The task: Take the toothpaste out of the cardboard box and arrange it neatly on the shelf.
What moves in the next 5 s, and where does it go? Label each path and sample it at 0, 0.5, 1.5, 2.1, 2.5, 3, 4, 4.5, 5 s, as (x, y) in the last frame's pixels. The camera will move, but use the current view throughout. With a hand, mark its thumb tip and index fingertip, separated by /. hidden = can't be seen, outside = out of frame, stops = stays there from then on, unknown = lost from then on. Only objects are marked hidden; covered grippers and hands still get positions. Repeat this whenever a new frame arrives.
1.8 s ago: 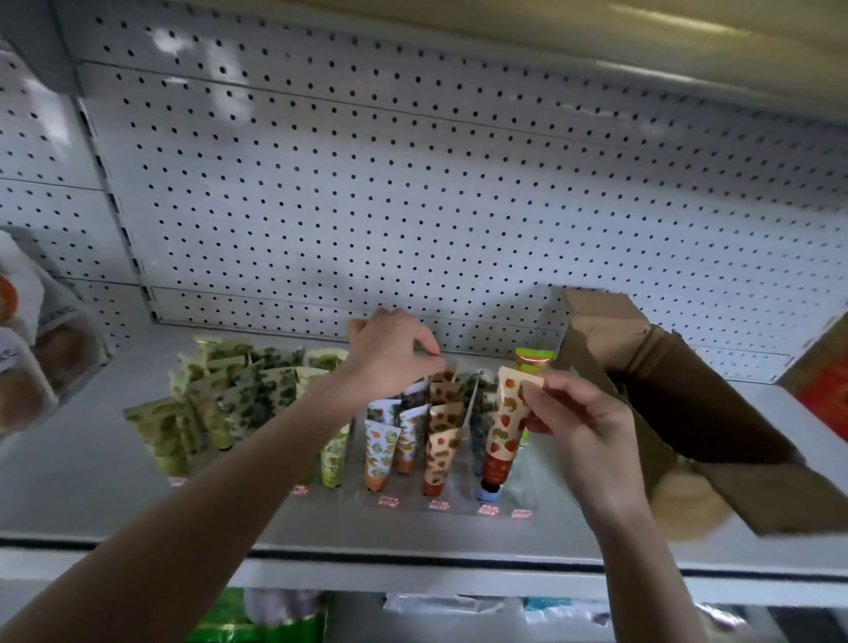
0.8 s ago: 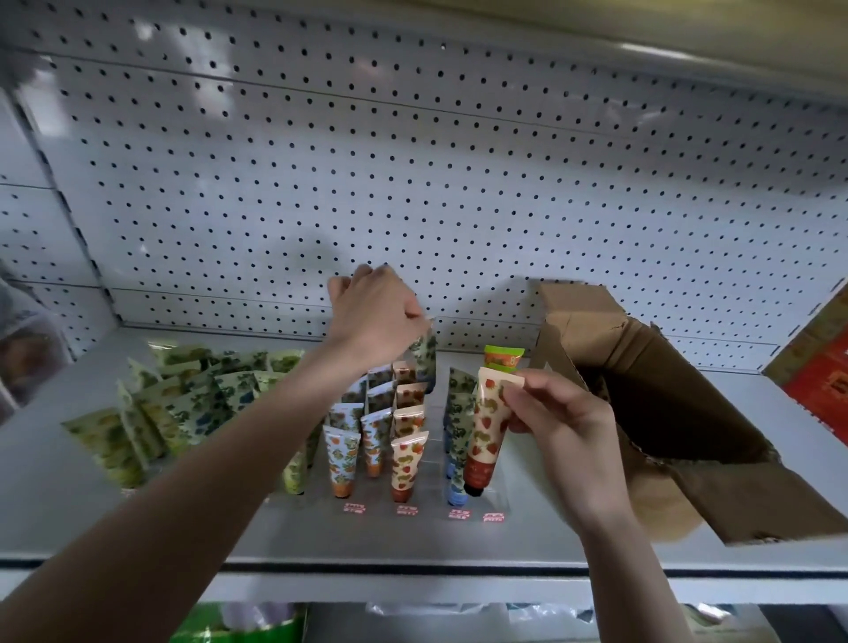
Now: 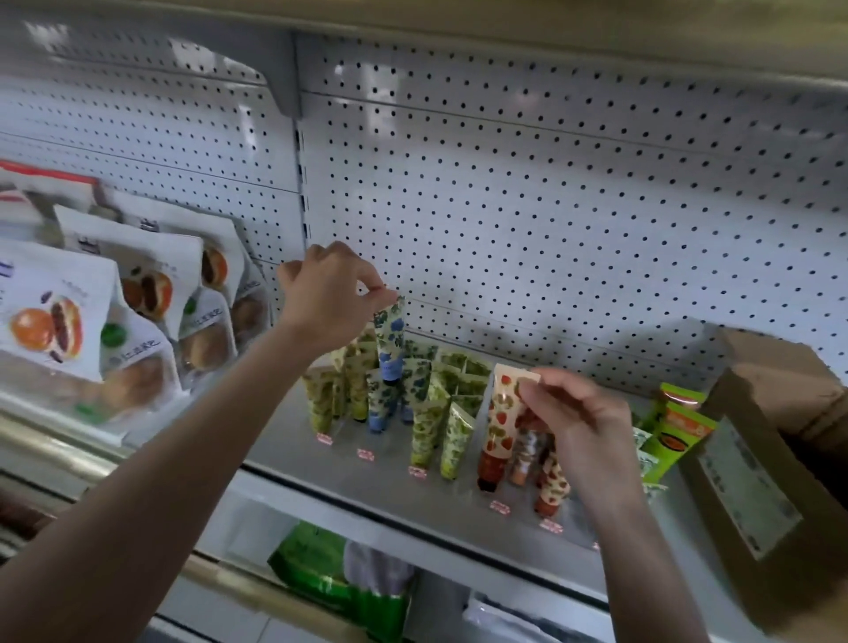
strawberry-print tube with red end: (501, 427) (492, 436) (554, 426) (651, 388) (627, 382) (604, 393) (598, 409) (595, 415) (591, 417)
blueberry-print tube with blue end: (390, 341) (390, 398) (400, 402) hidden hidden hidden hidden hidden hidden
left hand: (400, 278)/(383, 285) (410, 344)/(398, 345) (440, 355)/(429, 354) (547, 370)/(544, 373) (569, 363)/(562, 366) (612, 366)/(615, 357) (619, 375)/(614, 373) (615, 382)/(611, 382) (611, 388)/(603, 389)
right hand: (523, 384)/(526, 377) (509, 393)/(505, 383) (578, 390)/(575, 385) (688, 373)/(689, 371) (653, 368)/(656, 361) (627, 374)/(626, 371) (701, 390)/(703, 376) (711, 404)/(710, 391) (714, 408)/(711, 396)

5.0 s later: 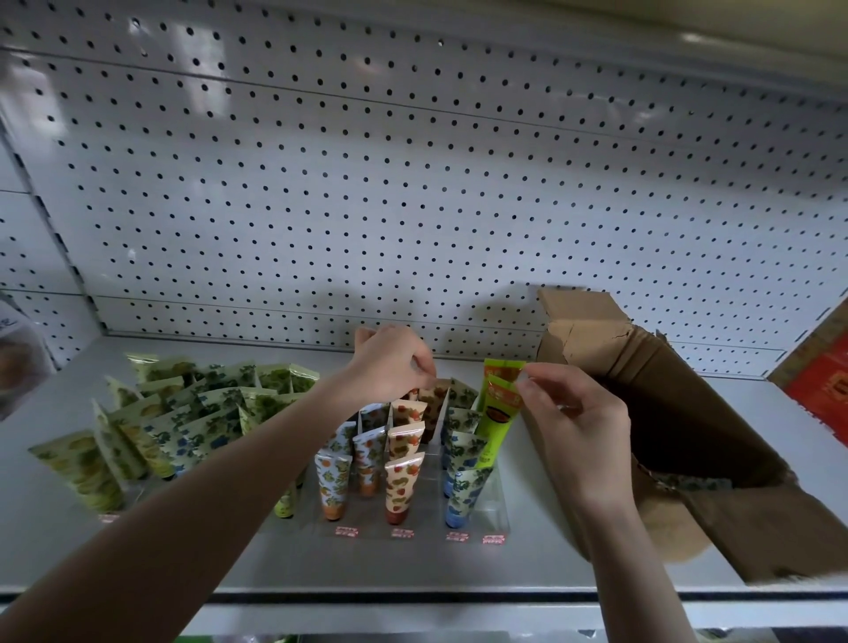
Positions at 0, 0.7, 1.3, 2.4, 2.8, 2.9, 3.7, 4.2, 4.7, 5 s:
strawberry-print tube with red end: hidden hidden hidden hidden hidden hidden (500, 354) (438, 385) (439, 386) (440, 405)
left hand: (444, 372)/(439, 374) (446, 373)/(439, 376) (446, 374)/(443, 366) (603, 370)/(601, 366) (584, 362)/(584, 362) (585, 360)/(591, 366) (507, 383)/(502, 358) (443, 356)/(447, 342) (442, 355)/(448, 345) (446, 373)/(448, 377)
right hand: (523, 380)/(521, 367) (555, 377)/(557, 362) (666, 363)/(663, 354) (616, 392)/(615, 397) (598, 394)/(598, 393) (608, 383)/(609, 388) (525, 325)/(521, 332) (458, 350)/(452, 365) (456, 351)/(451, 365) (449, 373)/(448, 383)

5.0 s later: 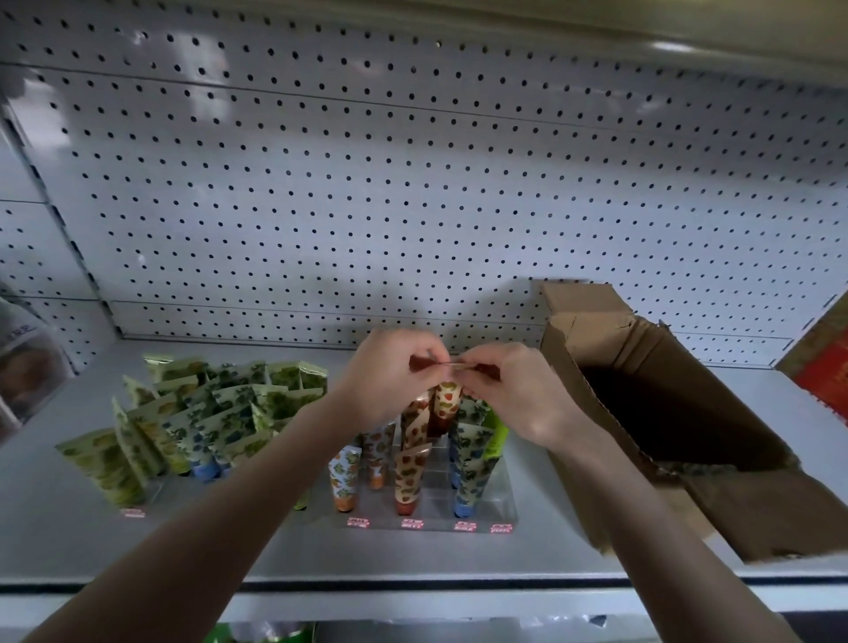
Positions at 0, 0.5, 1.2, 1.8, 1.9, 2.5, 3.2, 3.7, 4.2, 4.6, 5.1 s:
strawberry-print tube with red end: (447, 398) (446, 415) (445, 425) stops
bright green tube: hidden hidden hidden hidden hidden (631, 453) (606, 416) (671, 356) (600, 350) (566, 389) (529, 424)
left hand: (452, 367)/(453, 370) (454, 379)/(444, 389) (453, 395)/(444, 391) (507, 373)/(491, 373) (547, 371)/(531, 373) (610, 378)/(610, 370) (598, 374)/(595, 363) (694, 417)/(700, 328) (616, 314)/(608, 286) (574, 342)/(574, 326) (525, 380)/(528, 375)
right hand: (454, 366)/(454, 376) (534, 375)/(528, 363) (571, 390)/(564, 376) (625, 358)/(613, 349) (648, 361)/(638, 352) (623, 411)/(627, 410) (617, 419)/(611, 414) (666, 324)/(668, 329) (640, 301)/(617, 305) (587, 341)/(591, 344) (549, 387)/(544, 380)

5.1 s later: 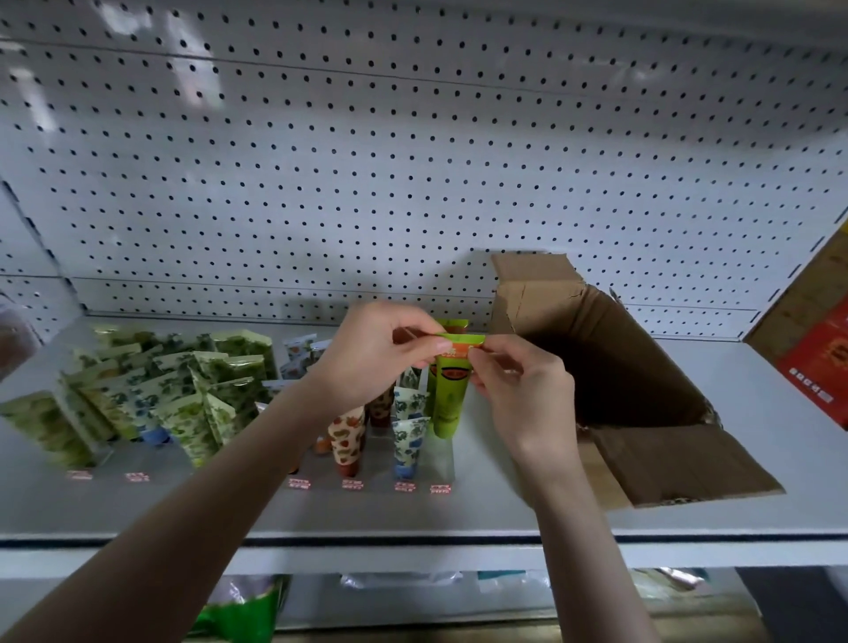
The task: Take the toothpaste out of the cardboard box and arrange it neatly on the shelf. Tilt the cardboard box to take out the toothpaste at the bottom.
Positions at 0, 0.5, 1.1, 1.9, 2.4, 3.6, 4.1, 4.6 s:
bright green tube: (452, 384) (443, 400) stops
open cardboard box: (610, 391) (610, 391) (610, 391) (610, 391) (610, 391) (619, 395) (657, 436) (668, 464)
left hand: (445, 340)/(450, 336) (443, 356)/(443, 353) (442, 364)/(441, 365) (442, 341)/(446, 343) (526, 340)/(527, 347) (530, 374)/(522, 405) (548, 391)/(548, 431) (554, 405)/(534, 442)
right hand: (472, 348)/(468, 341) (462, 362)/(454, 361) (464, 366)/(456, 364) (488, 354)/(475, 361) (597, 316)/(593, 316) (627, 351)/(617, 342) (645, 365)/(632, 354) (612, 376)/(602, 363)

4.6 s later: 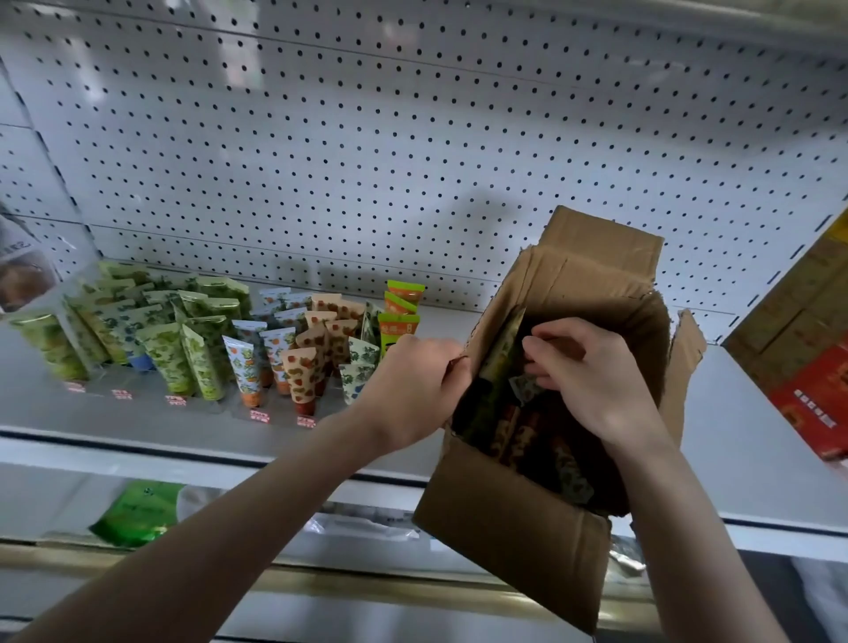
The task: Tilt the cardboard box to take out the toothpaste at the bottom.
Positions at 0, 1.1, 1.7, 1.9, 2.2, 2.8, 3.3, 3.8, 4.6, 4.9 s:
open cardboard box: (556, 411) (435, 605) outside outside outside outside outside (141, 621) outside outside
yellow pineapple-print tube: (501, 347) (444, 475) hidden hidden hidden (314, 625) (260, 556) (185, 437) (64, 342) (72, 335)
left hand: (467, 353)/(445, 384) (398, 450)/(351, 478) (325, 561)/(293, 585) (318, 560)/(286, 592) (294, 573)/(269, 588) (272, 521)/(275, 528) (218, 507)/(220, 513) (147, 470)/(138, 483) (37, 445)/(43, 451) (32, 435)/(40, 442)
right hand: (527, 335)/(524, 326) (482, 431)/(500, 442) (417, 497)/(410, 490) (401, 511)/(404, 498) (382, 529)/(382, 515) (337, 568)/(348, 587) (289, 515)/(284, 507) (214, 393)/(214, 392) (68, 312)/(68, 313) (83, 307)/(76, 315)

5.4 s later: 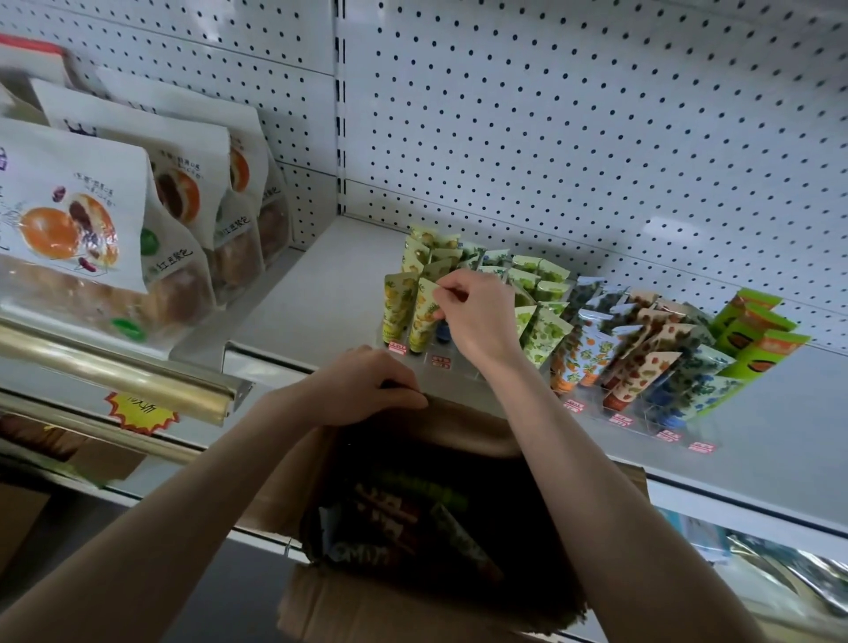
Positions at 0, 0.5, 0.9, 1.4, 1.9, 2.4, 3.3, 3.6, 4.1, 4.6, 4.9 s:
open cardboard box: (441, 520) (447, 522) (467, 530) (512, 549) (532, 565) (536, 559) (555, 552) (554, 551) (554, 551) (562, 557) (571, 565)
pale blue tube with orange print: (465, 541) (465, 541) (465, 541) (465, 541) (517, 547) (608, 420) (621, 370) (610, 373) (609, 374) (619, 378) (619, 378)
left hand: (427, 397)/(421, 404) (430, 397)/(423, 406) (444, 403)/(435, 411) (485, 425)/(477, 434) (506, 434)/(496, 441) (506, 431)/(494, 436) (534, 431)/(520, 437) (530, 430)/(518, 437) (531, 428)/(521, 435) (538, 433)/(525, 442) (543, 437)/(527, 448)
right hand: (445, 284)/(434, 286) (447, 283)/(437, 276) (478, 323)/(472, 323) (519, 517)/(515, 507) (523, 530)/(519, 520) (622, 404)/(619, 403) (653, 361)/(639, 359) (640, 356)/(627, 360) (632, 354)/(631, 348) (637, 369)/(639, 372) (558, 506)/(550, 505)

